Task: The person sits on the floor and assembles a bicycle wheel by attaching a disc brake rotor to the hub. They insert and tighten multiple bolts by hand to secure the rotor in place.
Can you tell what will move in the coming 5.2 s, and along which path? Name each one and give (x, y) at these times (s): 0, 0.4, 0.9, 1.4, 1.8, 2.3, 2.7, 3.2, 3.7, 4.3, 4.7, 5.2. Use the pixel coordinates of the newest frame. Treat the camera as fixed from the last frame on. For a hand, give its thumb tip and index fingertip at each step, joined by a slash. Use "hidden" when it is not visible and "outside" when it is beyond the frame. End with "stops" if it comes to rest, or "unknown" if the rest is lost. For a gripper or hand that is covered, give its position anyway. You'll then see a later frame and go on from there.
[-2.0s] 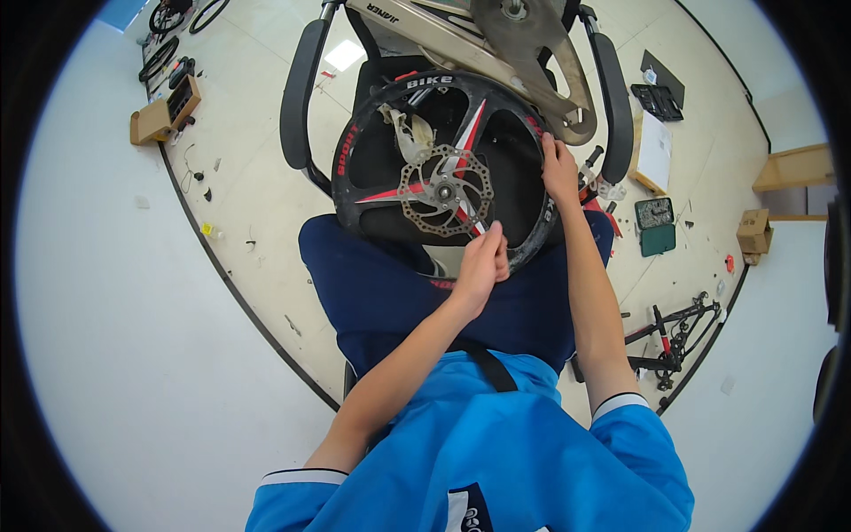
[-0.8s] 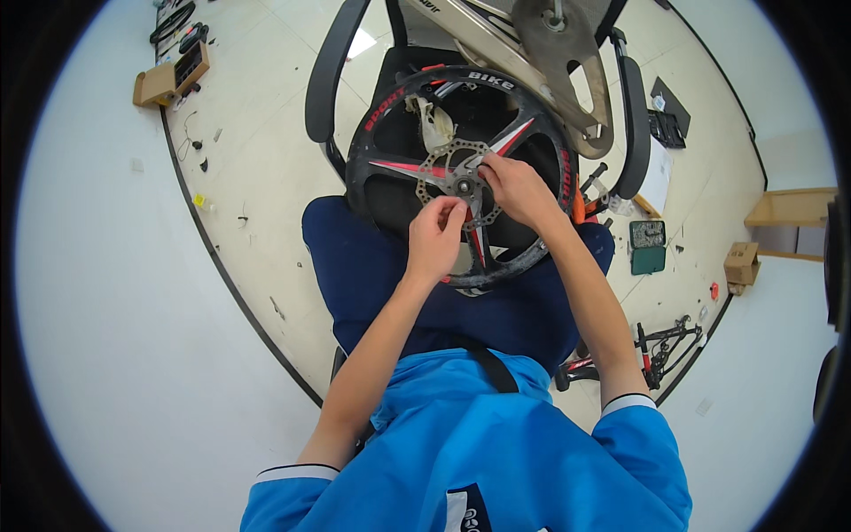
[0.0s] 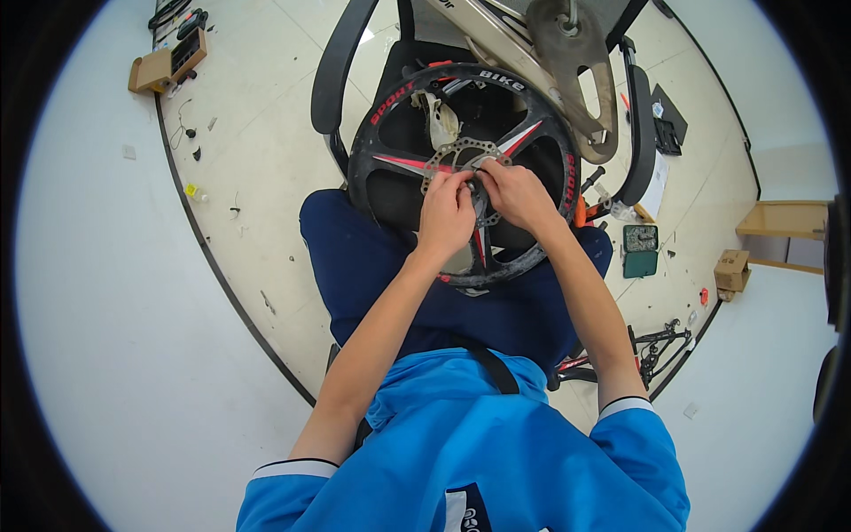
black hex key: (477, 169) (476, 172) (477, 174) (487, 184) (511, 195) (508, 191) (498, 179) (493, 168) (494, 176) hidden hidden hidden
left hand: (464, 186)/(470, 175) (464, 190)/(471, 173) (477, 187)/(476, 172) (486, 183)/(480, 173) (500, 191)/(488, 179) (500, 187)/(487, 179) (496, 178)/(480, 179) (489, 170)/(475, 177) (486, 178)/(474, 180) (504, 172)/(473, 179) (497, 171)/(470, 186) (483, 165)/(461, 189)
right hand: (481, 175)/(488, 174) (481, 179)/(488, 178) (483, 190)/(487, 181) (491, 188)/(497, 178) (521, 202)/(521, 195) (525, 188)/(511, 188) (520, 168)/(507, 182) (507, 151)/(505, 170) (513, 181)/(524, 159) (515, 156)/(494, 178) (505, 156)/(495, 195) (488, 153)/(491, 182)

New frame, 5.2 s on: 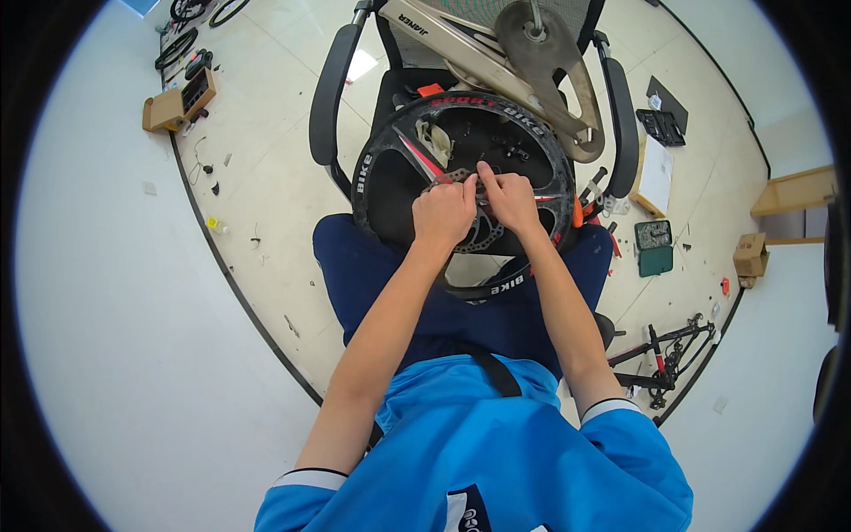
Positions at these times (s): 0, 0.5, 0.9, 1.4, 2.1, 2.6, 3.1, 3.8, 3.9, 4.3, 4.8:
black hex key: hidden hidden hidden hidden (422, 212) (420, 235) (442, 242) (492, 269) (492, 270) (492, 264) (488, 262)
left hand: (473, 178)/(457, 203) (481, 157)/(469, 149) (483, 159)/(466, 176) (477, 157)/(467, 176) (405, 193)/(406, 202) (409, 218)/(417, 239) (430, 235)/(437, 243) (474, 248)/(475, 237) (473, 243)/(476, 231) (473, 237)/(477, 225) (473, 241)/(479, 224)
right hand: (477, 166)/(486, 193) (479, 174)/(488, 191) (480, 175)/(491, 194) (478, 173)/(490, 194) (480, 171)/(493, 196) (486, 172)/(495, 189) (456, 247)/(455, 247) (479, 262)/(482, 251) (480, 260)/(482, 249) (480, 254)/(482, 242) (475, 255)/(473, 241)

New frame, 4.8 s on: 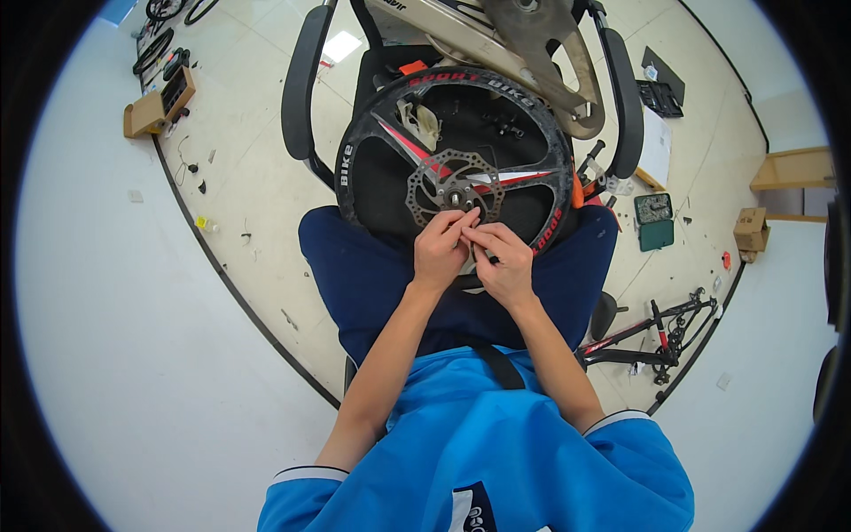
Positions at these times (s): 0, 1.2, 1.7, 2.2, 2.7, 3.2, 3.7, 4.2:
black hex key: (484, 250) (474, 234) (481, 235) (480, 223) (482, 226) (474, 233) stops
left hand: (468, 226)/(473, 209) (466, 219)/(466, 209) (428, 211)/(428, 221) (424, 194)/(420, 207) (412, 176)/(402, 167) (460, 225)/(462, 209) (455, 219)/(453, 206) (451, 214)/(452, 206)
right hand: (470, 242)/(467, 228) (472, 230)/(474, 216) (473, 236)/(475, 218) (469, 220)/(469, 203) (465, 225)/(464, 211) (463, 237)/(461, 223) (461, 227)/(460, 216) (461, 222)/(462, 211)

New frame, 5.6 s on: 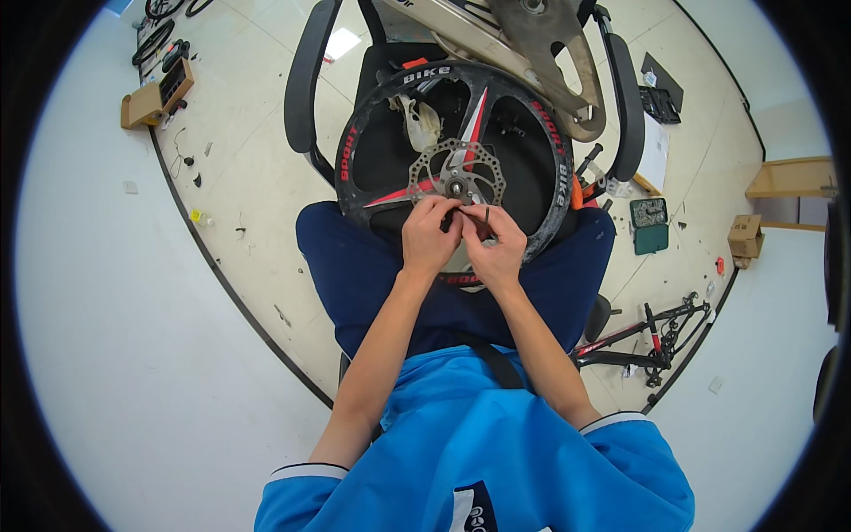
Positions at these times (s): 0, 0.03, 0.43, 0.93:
black hex key: (481, 218) (483, 219) (522, 227) (499, 210)
left hand: (458, 212)/(457, 203) (458, 213)/(457, 205) (395, 172)/(392, 169) (389, 163)/(387, 155)
right hand: (466, 220)/(467, 208) (467, 221)/(468, 209) (508, 231)/(511, 222) (485, 209)/(487, 202)

